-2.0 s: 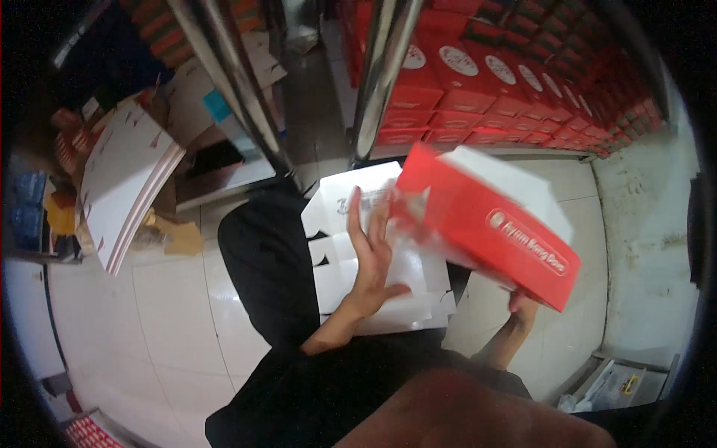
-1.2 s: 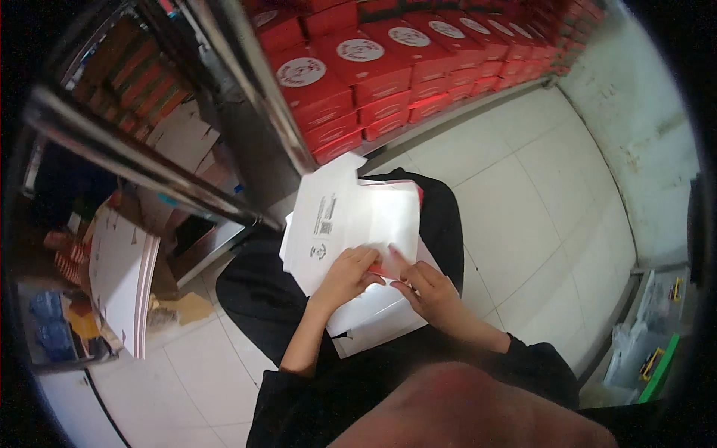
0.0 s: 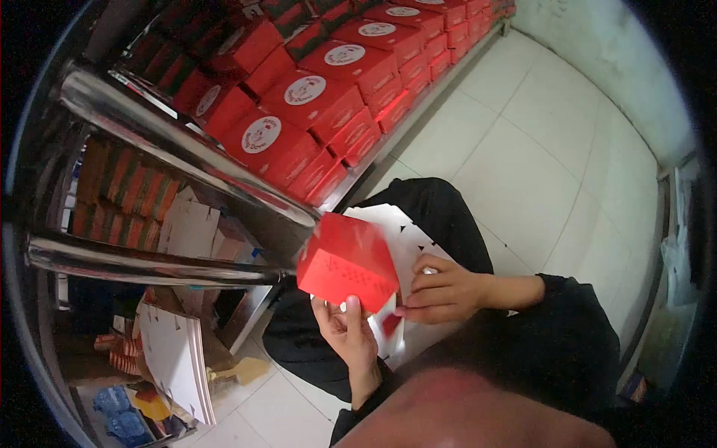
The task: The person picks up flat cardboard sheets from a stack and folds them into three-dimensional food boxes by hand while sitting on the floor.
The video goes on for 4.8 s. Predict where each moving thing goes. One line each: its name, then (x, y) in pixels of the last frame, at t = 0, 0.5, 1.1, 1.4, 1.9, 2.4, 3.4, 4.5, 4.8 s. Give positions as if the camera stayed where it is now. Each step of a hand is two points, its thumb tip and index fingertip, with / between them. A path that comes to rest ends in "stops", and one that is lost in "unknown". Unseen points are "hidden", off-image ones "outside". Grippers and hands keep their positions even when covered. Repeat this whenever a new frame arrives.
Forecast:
red and white cardboard food box: (350, 267) (371, 297) (360, 274) (369, 292) (379, 280) (370, 281) (375, 277) (294, 17) (284, 24)
red and white cardboard food box: (412, 258) (412, 258) (412, 258) (412, 258) (412, 258) (412, 258) (412, 258) (412, 258) (380, 293)
left hand: (355, 297)/(325, 277) (413, 293)/(404, 274) (393, 329)/(395, 318) (326, 322)/(313, 309) (352, 297)/(331, 293) (353, 317)/(337, 295) (380, 312)/(360, 267) (467, 260)/(446, 240) (447, 277)/(429, 264)
right hand: (414, 314)/(398, 314) (440, 296)/(442, 280) (469, 264)/(456, 275) (402, 235)/(395, 205) (399, 251)/(393, 231) (407, 255)/(396, 236) (405, 285)/(367, 263) (258, 73)/(245, 44) (260, 83)/(244, 54)

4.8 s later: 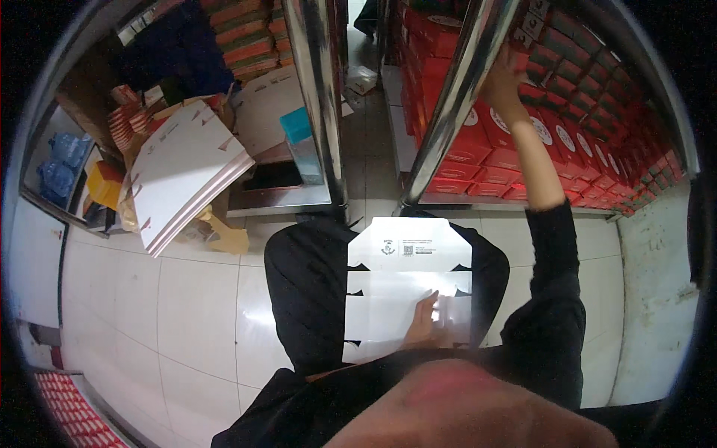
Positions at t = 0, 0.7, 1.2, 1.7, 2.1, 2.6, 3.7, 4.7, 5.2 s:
red and white cardboard food box: (513, 60) (493, 53) stops
red and white cardboard food box: (409, 291) (466, 266) (500, 278) (453, 295) (485, 268) (503, 265) (433, 265) (423, 269) (432, 261)
left hand: (441, 322)/(434, 302) (471, 306)/(470, 282) (473, 328)/(480, 317) (432, 294)/(426, 266) (439, 331)/(447, 306) (416, 331)/(434, 288) (401, 315)/(405, 308) (391, 289)/(392, 278) (406, 284)/(399, 254)
right hand: (461, 73)/(472, 45) (470, 345)/(485, 308) (502, 324)/(511, 299) (467, 281)/(474, 256) (440, 331)/(447, 293) (473, 296)/(502, 264) (432, 321)/(419, 307) (409, 325)/(404, 318) (426, 311)/(437, 310)

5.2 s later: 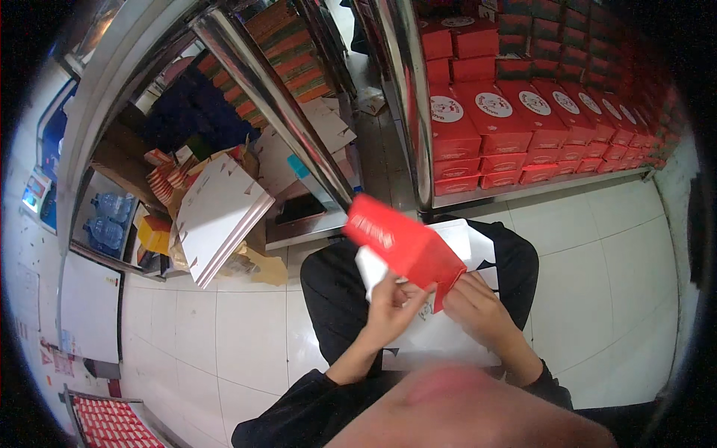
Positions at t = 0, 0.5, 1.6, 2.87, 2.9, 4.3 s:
red and white cardboard food box: (406, 255) (425, 263) (433, 266) (432, 274) (433, 274) (521, 188)
left hand: (423, 285)/(411, 257) (405, 321)/(416, 317) (392, 258)/(391, 240) (424, 303)/(433, 256) (424, 302)/(433, 257) (467, 282)/(438, 217)
right hand: (447, 310)/(455, 308) (488, 311)/(496, 307) (478, 259)/(476, 230) (451, 298)/(438, 251) (451, 299)/(439, 251) (509, 238)/(533, 201)

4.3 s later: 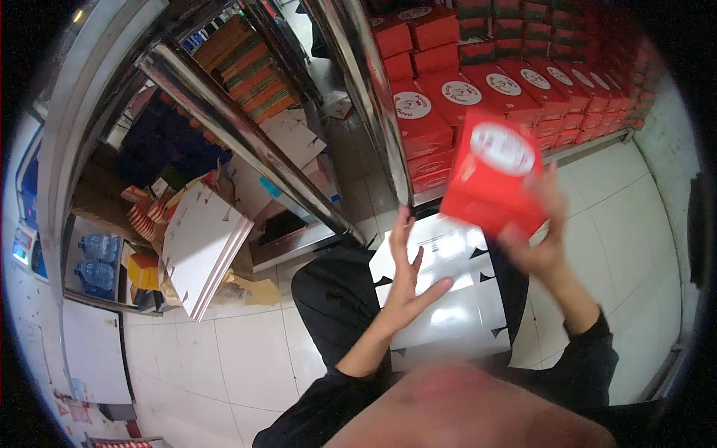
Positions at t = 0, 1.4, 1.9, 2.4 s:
red and white cardboard food box: (495, 177) (410, 9) stops
left hand: (454, 279)/(415, 219) (399, 242)/(389, 223) (310, 48)/(331, 46) (335, 32)/(359, 33)
right hand: (490, 229)/(509, 190) (429, 18)/outside (438, 36)/(445, 24) (444, 41)/(448, 35)

